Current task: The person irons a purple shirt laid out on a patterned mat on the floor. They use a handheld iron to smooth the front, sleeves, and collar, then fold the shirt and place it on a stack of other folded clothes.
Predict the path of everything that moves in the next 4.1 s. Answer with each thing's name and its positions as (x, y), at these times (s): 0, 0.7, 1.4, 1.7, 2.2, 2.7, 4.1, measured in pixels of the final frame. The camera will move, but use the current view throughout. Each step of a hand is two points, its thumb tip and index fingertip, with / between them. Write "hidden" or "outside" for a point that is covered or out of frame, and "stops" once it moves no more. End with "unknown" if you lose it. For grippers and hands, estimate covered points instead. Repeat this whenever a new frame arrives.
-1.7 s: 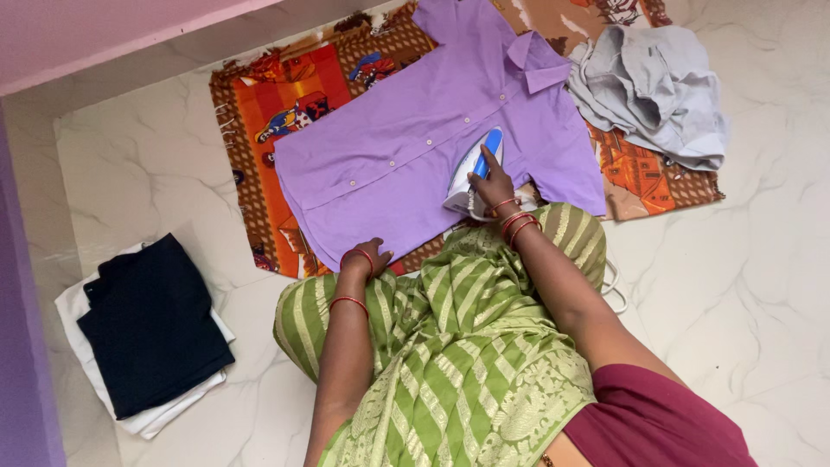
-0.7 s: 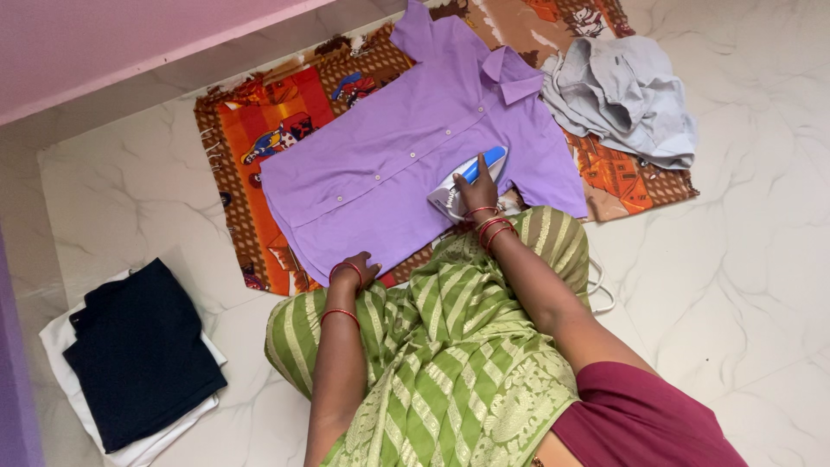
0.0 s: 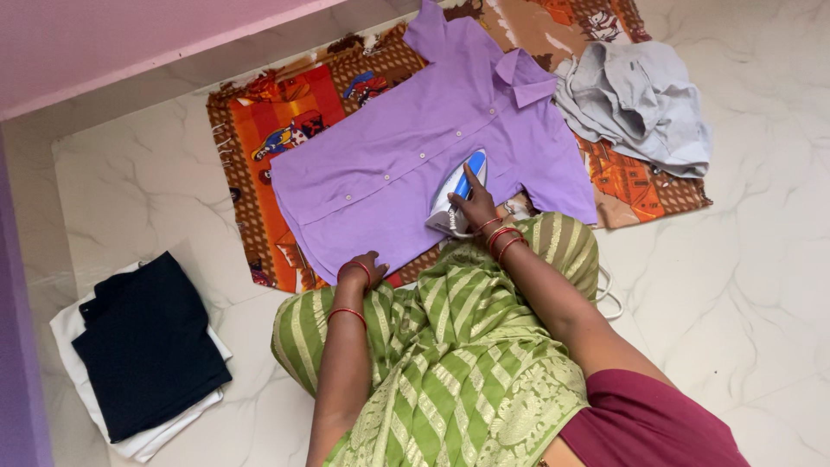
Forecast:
blue and white iron: (459, 193) (435, 204) (410, 225) (404, 235) (394, 235) (370, 240) (363, 221)
left hand: (387, 266)/(375, 254) (389, 265)/(376, 255) (390, 265)/(378, 258) (393, 264)/(380, 264) (398, 268)/(385, 273) (398, 266)/(388, 267) (391, 270)/(385, 266)
right hand: (449, 198)/(467, 163) (435, 218)/(430, 179) (423, 242)/(421, 195) (419, 248)/(409, 213) (407, 243)/(396, 210) (385, 246)/(366, 217) (368, 232)/(373, 219)

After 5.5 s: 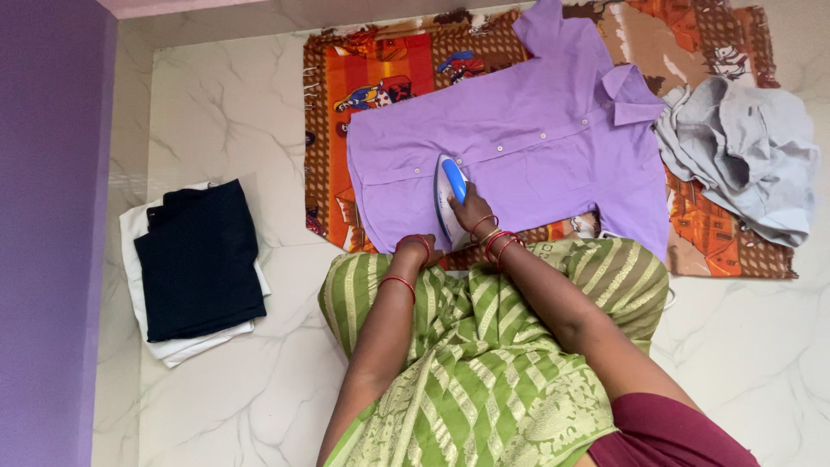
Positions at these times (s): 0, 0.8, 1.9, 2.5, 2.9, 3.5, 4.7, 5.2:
blue and white iron: (451, 197) (427, 200) (426, 215) (474, 202) (470, 191) (482, 187) (517, 180) (526, 175)
left hand: (443, 254)/(430, 245) (449, 260)/(444, 249) (434, 259)/(427, 238) (426, 263)/(423, 239) stops
right hand: (449, 197)/(468, 183) (428, 203)/(438, 181) (427, 218)/(431, 194) (465, 210)/(476, 211) (467, 192)/(480, 192) (478, 185)/(491, 189) (511, 177)/(524, 182) (522, 172)/(535, 177)

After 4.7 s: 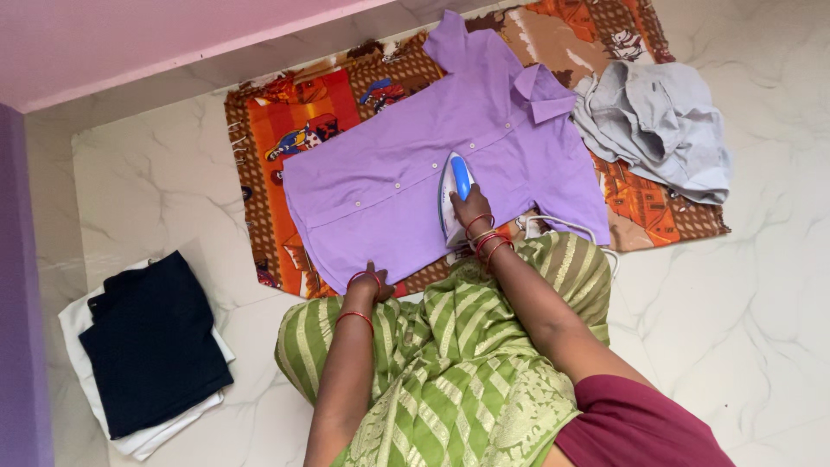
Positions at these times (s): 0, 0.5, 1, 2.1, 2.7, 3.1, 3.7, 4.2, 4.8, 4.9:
blue and white iron: (458, 195) (466, 188) (484, 180) (519, 162) (528, 152) (518, 185) (514, 199) (515, 198) (521, 198) (522, 196)
left hand: (391, 290)/(385, 273) (393, 290)/(386, 273) (393, 288)/(385, 271) (394, 287)/(385, 269) (392, 284)/(384, 267) (403, 287)/(386, 268) outside/(551, 466) outside outside outside
right hand: (451, 193)/(466, 195) (460, 186)/(474, 188) (479, 174)/(494, 179) (517, 156)/(529, 162) (529, 144)/(541, 147) (516, 180)/(530, 180) (511, 191)/(527, 190) (514, 190)/(527, 188) (518, 188)/(531, 186) (519, 187)/(533, 185)

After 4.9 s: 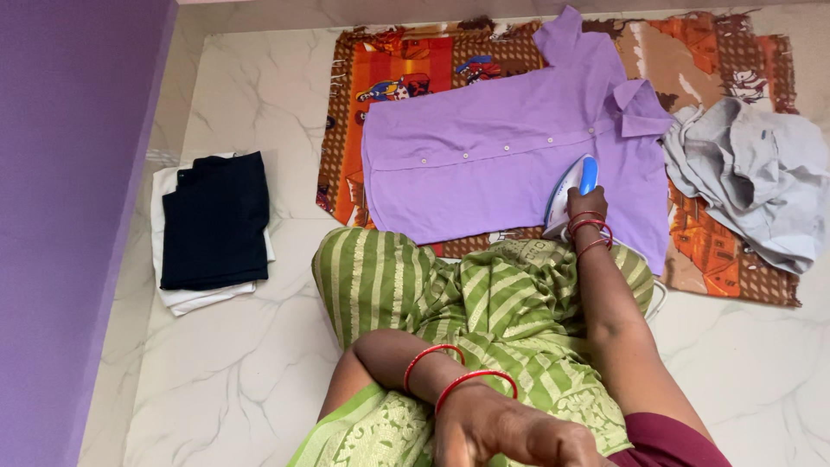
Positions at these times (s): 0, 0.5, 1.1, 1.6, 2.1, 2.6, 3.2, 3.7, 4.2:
blue and white iron: (573, 195) (627, 176) (788, 215) (748, 232) (734, 241) stops
purple button-up shirt: (506, 147) (506, 147) (506, 147) (506, 147) (506, 147) (506, 147) (506, 134) (501, 171) (453, 194)
left hand: outside outside (426, 230)/(429, 224) (443, 241)/(441, 232) (443, 253)/(457, 247) (448, 248)/(452, 217) (441, 199)/(429, 179) (337, 198)/(327, 180) (309, 140)/(331, 130)
right hand: (573, 191)/(587, 194) (617, 177)/(639, 184) (741, 230)/(775, 236) (705, 240)/(727, 243) (688, 254)/(732, 264) (616, 199)/(623, 196) (603, 213)/(620, 205) (630, 217)/(633, 211) (588, 142)/(587, 133)

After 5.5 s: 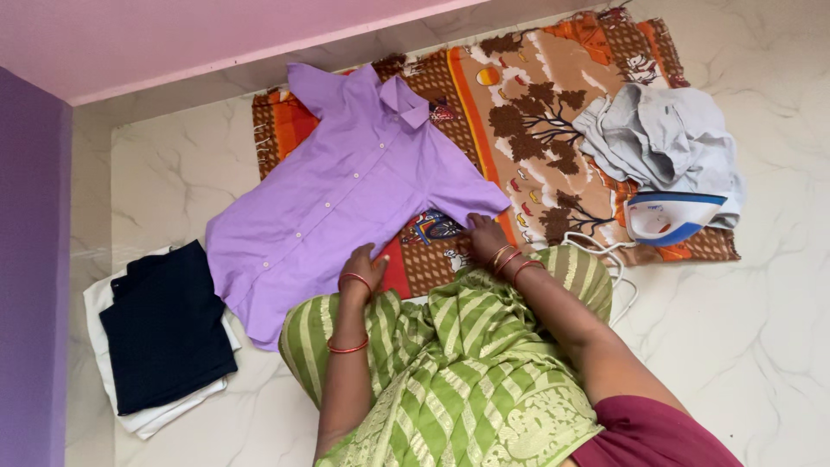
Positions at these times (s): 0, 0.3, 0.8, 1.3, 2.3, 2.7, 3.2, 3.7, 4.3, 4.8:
blue and white iron: (670, 217) (670, 217) (670, 217) (676, 209) (481, 206) (478, 208) (469, 214) (471, 201) (459, 212) (456, 223)
left hand: (386, 256)/(371, 241) (396, 267)/(384, 254) (398, 266)/(387, 251) (398, 264)/(388, 253) (396, 275)/(384, 262) (402, 270)/(389, 258) (427, 267)/(425, 248) (424, 292)/(437, 275) (428, 294)/(435, 277) (433, 289)/(437, 271)
right hand: (465, 244)/(462, 238) (463, 266)/(459, 248) (560, 212)/(565, 209) (650, 225)/(674, 235) (476, 190)/(492, 194) (473, 191)/(487, 192) (465, 200)/(480, 199) (464, 183)/(483, 180) (454, 197)/(470, 193) (451, 215)/(466, 207)

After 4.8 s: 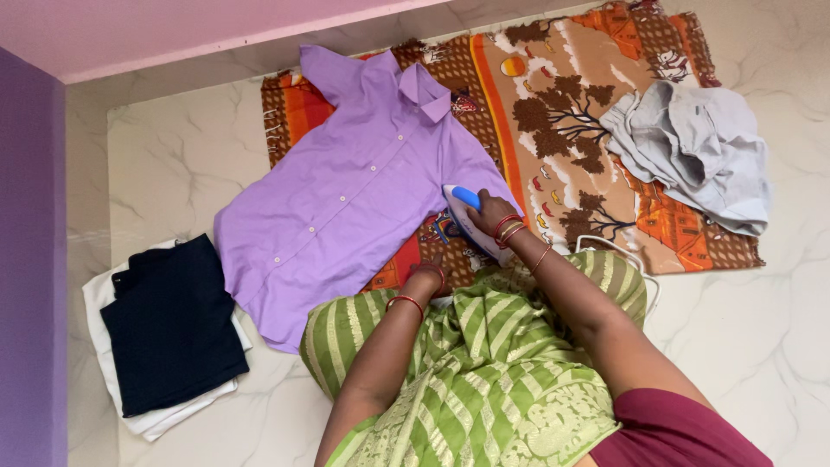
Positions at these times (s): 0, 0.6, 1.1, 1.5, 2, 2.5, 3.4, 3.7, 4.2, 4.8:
blue and white iron: (472, 218) (478, 211) (480, 200) (479, 195) (482, 189) (486, 188) (504, 205) (504, 203) (496, 208) (490, 193)
left hand: (447, 286)/(451, 267) (449, 287)/(451, 268) (449, 286)/(451, 269) (449, 286)/(450, 269) (449, 285)/(447, 270) (449, 281)/(441, 254) (452, 268)/(445, 252) (453, 269)/(446, 253) unknown
right hand: (468, 210)/(483, 201) (470, 193)/(478, 206) (470, 182)/(479, 192) (471, 176)/(479, 188) (476, 169)/(482, 184) (483, 161)/(488, 177) (501, 189)/(505, 201) (500, 183)/(506, 196) (491, 194)/(499, 204) (482, 178)/(491, 188)

